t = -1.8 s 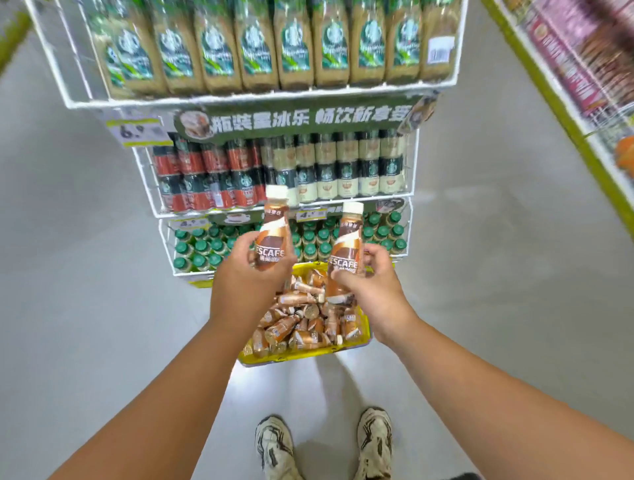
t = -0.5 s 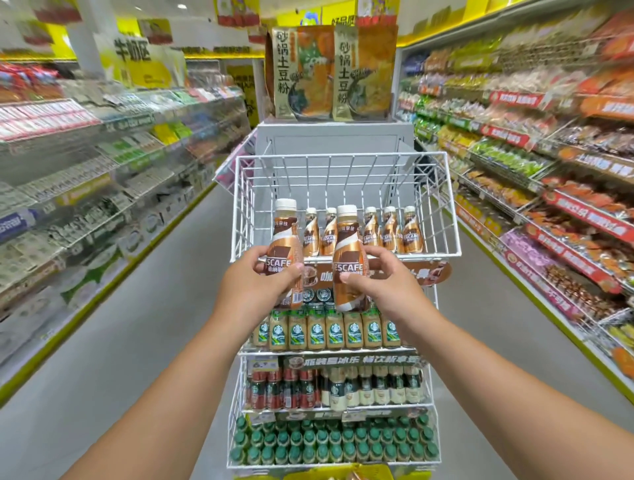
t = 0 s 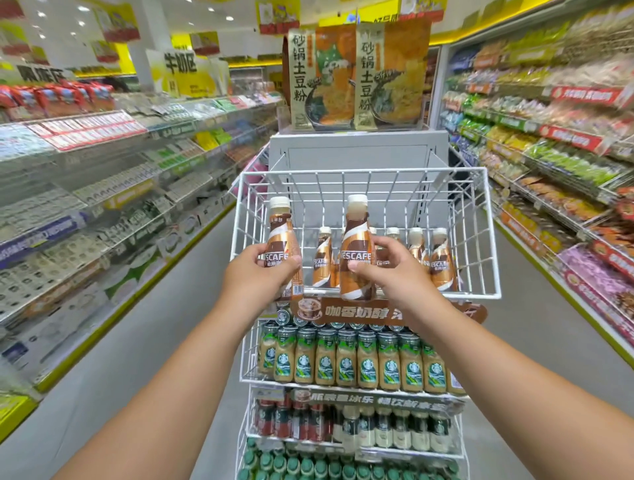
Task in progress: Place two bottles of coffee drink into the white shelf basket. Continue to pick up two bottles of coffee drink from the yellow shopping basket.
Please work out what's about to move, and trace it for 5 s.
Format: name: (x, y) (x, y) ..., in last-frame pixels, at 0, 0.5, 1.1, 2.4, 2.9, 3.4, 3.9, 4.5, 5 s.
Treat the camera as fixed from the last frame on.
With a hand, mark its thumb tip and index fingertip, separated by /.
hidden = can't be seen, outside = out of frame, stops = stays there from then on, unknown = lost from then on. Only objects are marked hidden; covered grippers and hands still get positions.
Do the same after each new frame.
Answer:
brown Nescafe coffee bottle: (281, 247) (291, 245) (303, 259) stops
brown Nescafe coffee bottle: (357, 247) (342, 237) (341, 242) (279, 246) (279, 256) (281, 258) (281, 249) stops
left hand: (296, 255)/(272, 243) (305, 255)/(286, 247) (315, 264)/(294, 258) (290, 262)/(273, 251) (287, 270)/(260, 253) (291, 272)/(265, 258) (311, 264)/(296, 233) (315, 339)/(294, 291) (295, 449)/(280, 389)
right hand: (351, 265)/(366, 239) (331, 248)/(347, 227) (327, 249)/(346, 232) (342, 256)/(357, 227) (343, 258)/(357, 228) (350, 260)/(364, 232) (358, 278)/(369, 246) (351, 347)/(364, 303) (333, 468)/(352, 412)

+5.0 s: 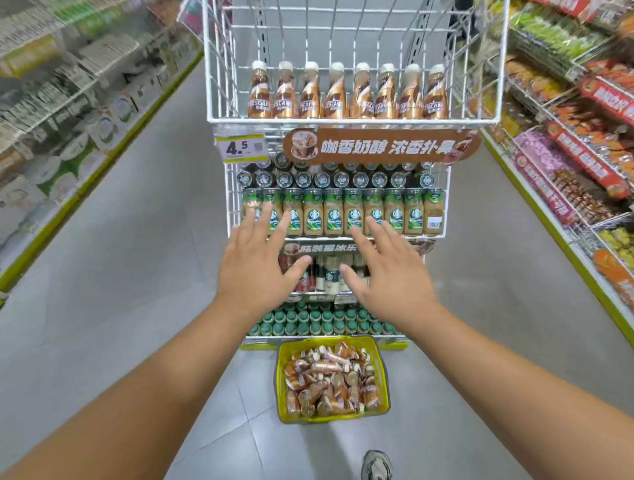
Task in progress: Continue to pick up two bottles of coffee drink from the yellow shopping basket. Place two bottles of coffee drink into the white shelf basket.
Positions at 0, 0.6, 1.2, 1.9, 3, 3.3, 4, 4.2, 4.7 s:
brown Nescafe coffee bottle: hidden hidden (311, 358) (306, 359) (317, 291) (315, 237) (326, 121) (359, 80) (410, 40)
brown Nescafe coffee bottle: hidden hidden (329, 364) (328, 362) (361, 295) (382, 240) (424, 138) (461, 93) (472, 47)
left hand: (306, 256)/(285, 213) (316, 335)/(301, 307) (313, 369)/(302, 348) (303, 369)/(301, 353) (328, 296)/(312, 276) (331, 242)/(307, 220) (352, 118)/(320, 97) (385, 74)/(347, 58) (425, 41)/(399, 34)
right hand: (343, 266)/(356, 227) (347, 335)/(352, 309) (331, 369)/(341, 363) (332, 356)/(333, 359) (356, 283)/(362, 274) (376, 220)/(378, 218) (425, 92)/(433, 99) (459, 51)/(472, 50) (474, 9)/(471, 17)

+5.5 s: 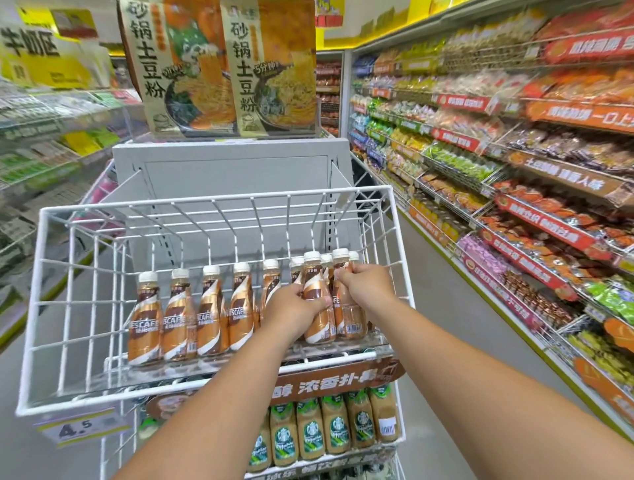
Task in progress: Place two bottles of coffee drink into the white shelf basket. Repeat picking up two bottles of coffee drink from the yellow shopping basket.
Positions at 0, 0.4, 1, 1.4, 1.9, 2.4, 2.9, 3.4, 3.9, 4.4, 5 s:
left hand: (329, 298)/(308, 292) (336, 297)/(302, 282) (275, 339)/(258, 295) (244, 412)/(221, 343) outside/(220, 447) outside outside outside outside outside outside
right hand: (336, 268)/(339, 275) (342, 269)/(349, 273) (306, 329)/(330, 290) (277, 410)/(298, 341) outside/(343, 423) outside outside outside outside outside outside

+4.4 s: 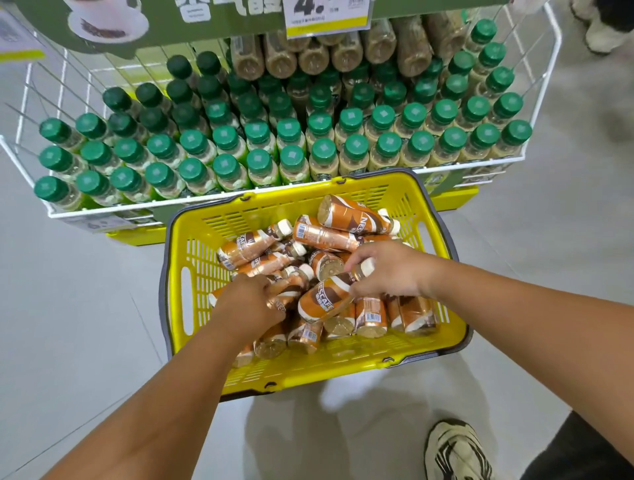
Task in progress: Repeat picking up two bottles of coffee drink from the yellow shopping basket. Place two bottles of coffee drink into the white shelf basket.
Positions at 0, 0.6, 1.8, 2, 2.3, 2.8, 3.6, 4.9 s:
brown Nescafe coffee bottle: (284, 289) (257, 238) hidden hidden hidden hidden hidden hidden
brown Nescafe coffee bottle: (333, 292) (343, 259) hidden hidden hidden hidden hidden hidden
left hand: (283, 312)/(268, 295) (282, 265)/(247, 230) unknown
right hand: (349, 289)/(344, 270) (347, 247)/(341, 210) unknown

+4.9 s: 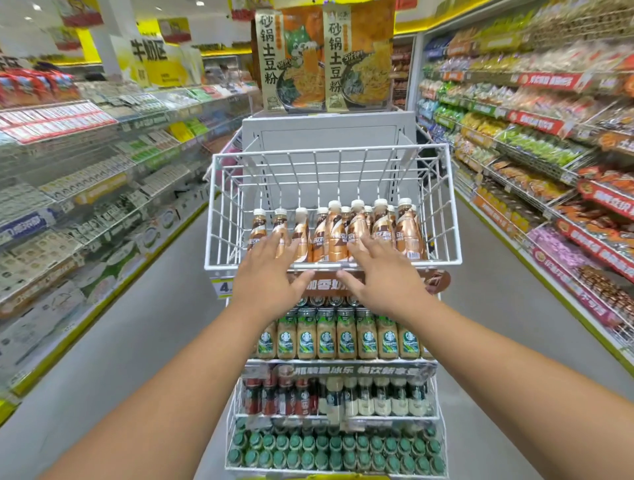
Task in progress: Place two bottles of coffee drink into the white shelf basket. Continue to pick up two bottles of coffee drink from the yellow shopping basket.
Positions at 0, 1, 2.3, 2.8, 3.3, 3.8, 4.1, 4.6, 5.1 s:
brown Nescafe coffee bottle: hidden outside outside outside outside outside (313, 474) (288, 403) (223, 352)
brown Nescafe coffee bottle: hidden outside outside outside outside outside (351, 474) (354, 405) (309, 354)
left hand: (309, 268)/(293, 236) (312, 449)/(300, 408) outside outside outside outside outside/(310, 462) (304, 407)/(288, 381) (259, 347)/(244, 319)
right hand: (337, 271)/(349, 239) (340, 452)/(348, 413) outside outside outside outside/(349, 475) outside/(354, 454) (346, 406)/(358, 378) (303, 357)/(329, 326)

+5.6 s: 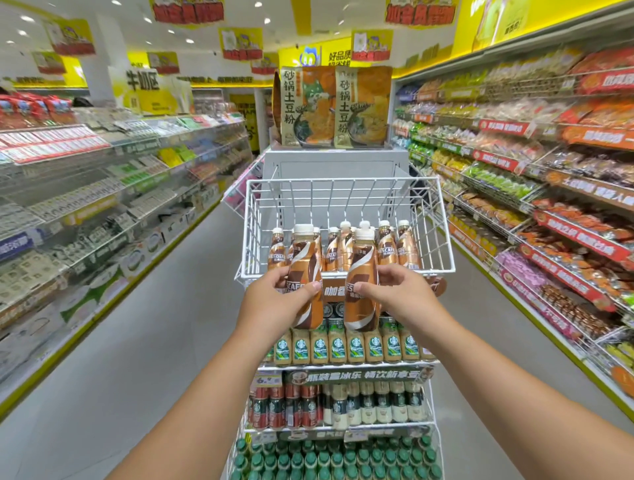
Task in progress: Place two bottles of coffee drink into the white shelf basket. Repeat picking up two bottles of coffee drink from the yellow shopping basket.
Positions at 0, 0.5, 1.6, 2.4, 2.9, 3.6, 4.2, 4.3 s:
brown Nescafe coffee bottle: (304, 277) (314, 237) (305, 250) stops
brown Nescafe coffee bottle: (362, 280) (353, 233) (326, 245) (324, 248) stops
left hand: (318, 280)/(302, 269) (325, 240)/(311, 234) (313, 253)/(301, 250) (314, 248)/(293, 239) (325, 254)/(310, 232) (322, 308)/(304, 273) (333, 387)/(316, 350) (338, 404)/(320, 368)
right hand: (355, 283)/(363, 274) (348, 238)/(355, 232) (319, 244)/(337, 236) (325, 245)/(333, 235) (340, 255)/(347, 235) (348, 306)/(359, 276) (359, 381)/(367, 346) (360, 401)/(367, 366)

